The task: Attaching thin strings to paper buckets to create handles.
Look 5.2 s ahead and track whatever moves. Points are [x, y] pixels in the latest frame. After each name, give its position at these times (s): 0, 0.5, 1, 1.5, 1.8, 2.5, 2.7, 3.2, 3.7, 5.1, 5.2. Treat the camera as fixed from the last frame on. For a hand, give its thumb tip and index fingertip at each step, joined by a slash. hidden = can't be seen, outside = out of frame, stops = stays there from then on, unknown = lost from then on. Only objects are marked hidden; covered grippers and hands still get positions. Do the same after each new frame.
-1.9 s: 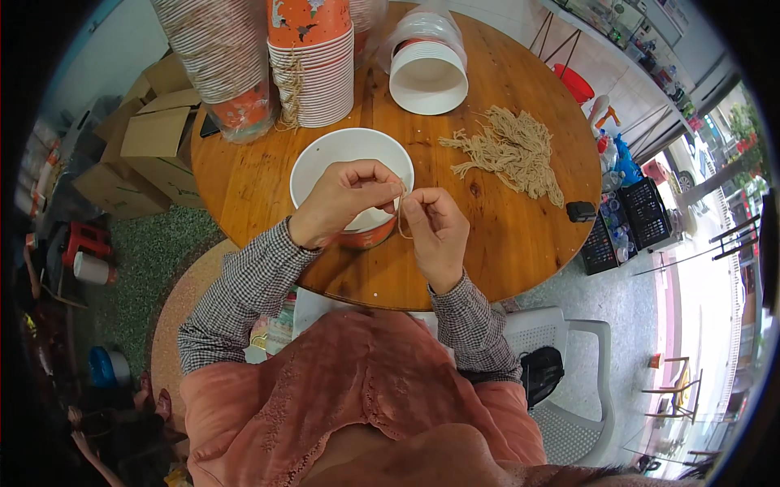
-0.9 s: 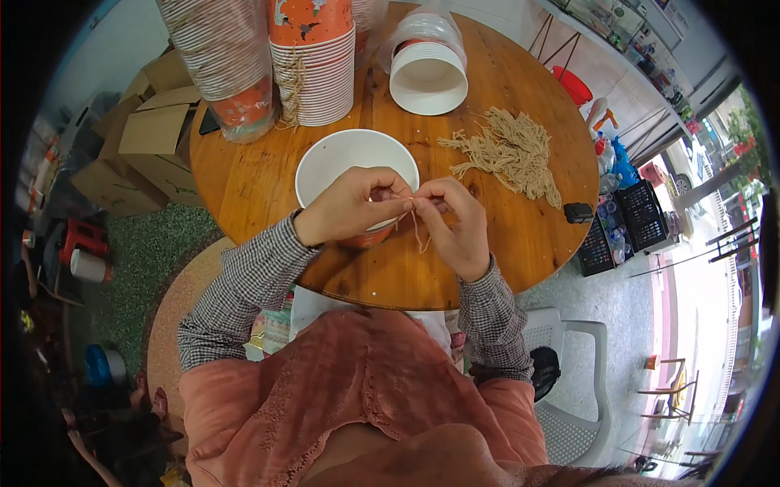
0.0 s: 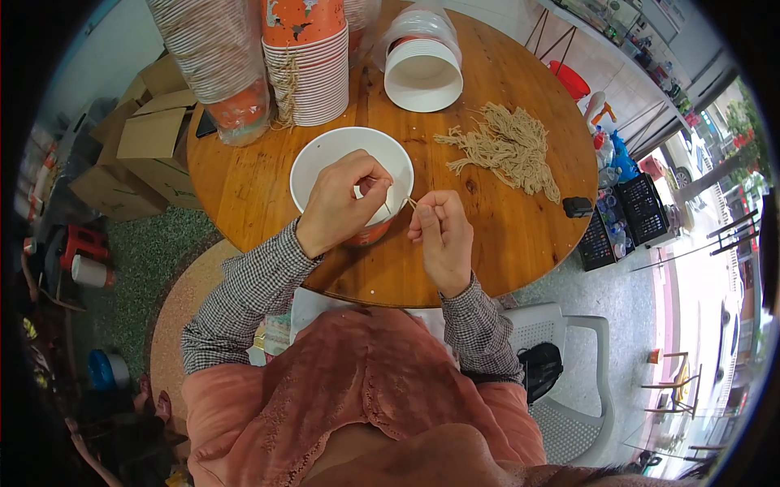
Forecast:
orange paper bucket with white inside: [352, 183] [352, 183] [353, 181] [379, 174] [376, 154] [376, 154] [376, 154] [376, 154] [376, 154] [380, 171] [381, 170]
thin tan string: [408, 201] [416, 210] [439, 204] [491, 212] [423, 192] [406, 222] [434, 216] [357, 236] [343, 225] [395, 176] [396, 179]
left hand: [389, 185]/[386, 181] [414, 211]/[419, 195] [402, 221]/[400, 216] [349, 216]/[355, 205] [385, 262]/[400, 259] [405, 272]/[414, 263] [379, 275]/[386, 276] [377, 269]/[377, 265] [374, 259]/[373, 259] [359, 206]/[355, 186] [385, 220]/[387, 199]
right hand: [426, 203]/[424, 205] [430, 203]/[430, 197] [474, 179]/[477, 165] [540, 209]/[532, 191] [464, 207]/[452, 193] [435, 236]/[425, 229] [455, 233]/[447, 224] [387, 269]/[383, 258] [393, 265]/[394, 263] [458, 174]/[455, 170] [447, 204]/[448, 198]

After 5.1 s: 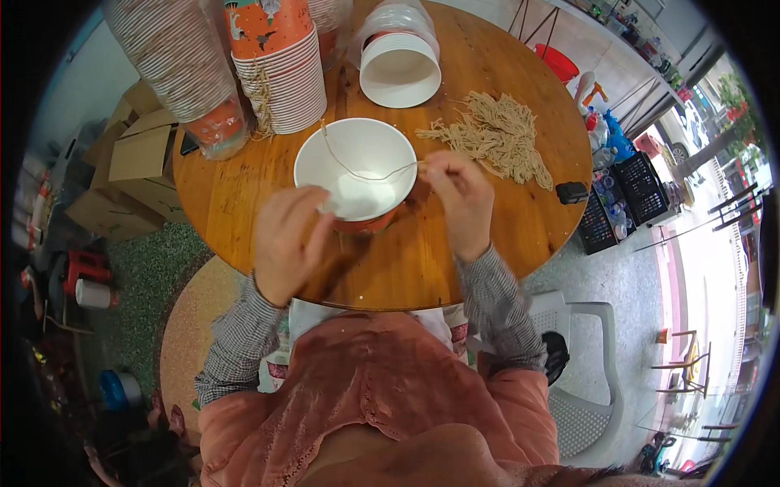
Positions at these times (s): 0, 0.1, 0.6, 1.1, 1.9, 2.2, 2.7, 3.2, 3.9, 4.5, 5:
orange paper bucket with white inside: [356, 174] [355, 173] [354, 171] [359, 171] [374, 185] [361, 186] [344, 186] stops
thin tan string: [369, 179] [371, 182] [379, 185] [371, 185] [379, 187] [373, 183] [380, 189] [380, 190] [379, 187] [379, 184] [353, 188]
left hand: [333, 215]/[326, 194] [361, 227]/[360, 205] [378, 215]/[383, 204] [383, 214]/[385, 201] [373, 203]/[371, 198] [365, 195]/[367, 182] [362, 211]/[362, 196] [361, 207]/[361, 203] [360, 210]/[367, 216] [348, 210]/[346, 207] [344, 207]/[342, 205]
right hand: [434, 171]/[432, 167] [426, 203]/[427, 196] [403, 219]/[407, 216] [399, 218]/[403, 211] [392, 198]/[392, 188] [373, 205]/[372, 198] [382, 193]/[382, 199] [386, 192]/[395, 207] [388, 215]/[383, 195] [388, 191]/[390, 184] [360, 223]/[359, 215]

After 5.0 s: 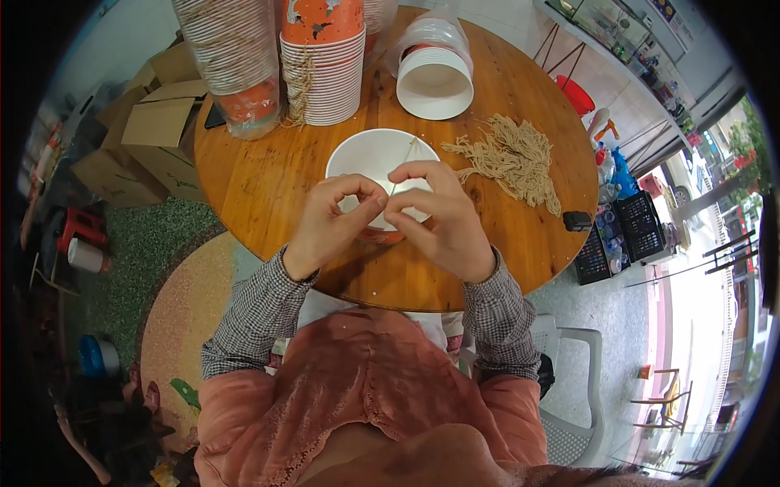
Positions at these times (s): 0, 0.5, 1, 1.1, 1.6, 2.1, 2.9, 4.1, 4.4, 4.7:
orange paper bucket with white inside: [384, 183] [384, 183] [388, 185] [390, 189] [390, 189] [392, 193] [394, 199] [397, 203] [421, 207] [416, 202]
thin tan string: [396, 185] [395, 186] [401, 190] [404, 190] [405, 189] [399, 190] [395, 202] [434, 198] [457, 211] [460, 215]
left hand: [383, 202]/[381, 199] [386, 207]/[389, 206] [380, 199]/[380, 197] [379, 199]/[378, 194] [377, 203]/[380, 195] [377, 201]/[382, 206] [359, 207]/[362, 202] [364, 251]/[365, 246] [389, 257]/[392, 251] [414, 262]/[412, 250]
right hand: [399, 218]/[400, 211] [396, 197]/[393, 191] [394, 209]/[397, 199] [394, 210]/[398, 201] [398, 208]/[399, 196] [390, 214]/[390, 200] [406, 209]/[408, 202] [478, 169]/[479, 171] [488, 190]/[484, 189] [482, 196]/[478, 197]

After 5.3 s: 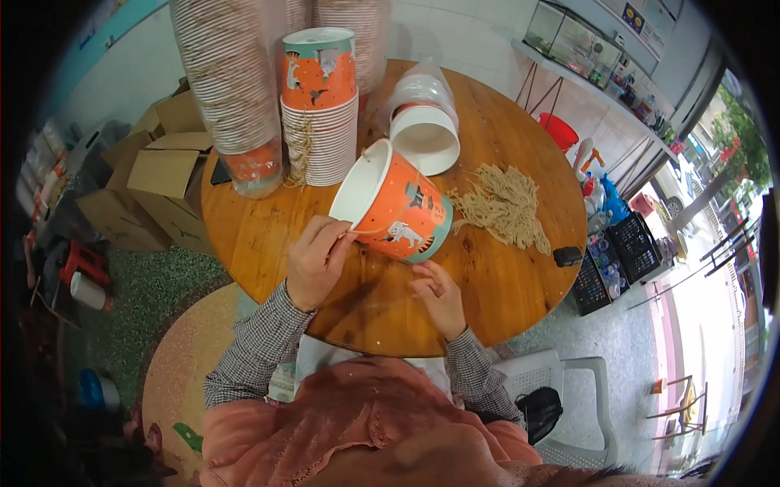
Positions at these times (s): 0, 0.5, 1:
orange paper bucket with white inside: [392, 205] [402, 60] [316, 60]
thin tan string: [372, 230] [370, 58] [311, 105]
left hand: [352, 233]/[350, 225] [321, 236]/[318, 211] [280, 263]/[280, 255]
right hand: [419, 282]/[422, 265] [430, 110]/[436, 105] [331, 31]/[335, 22]

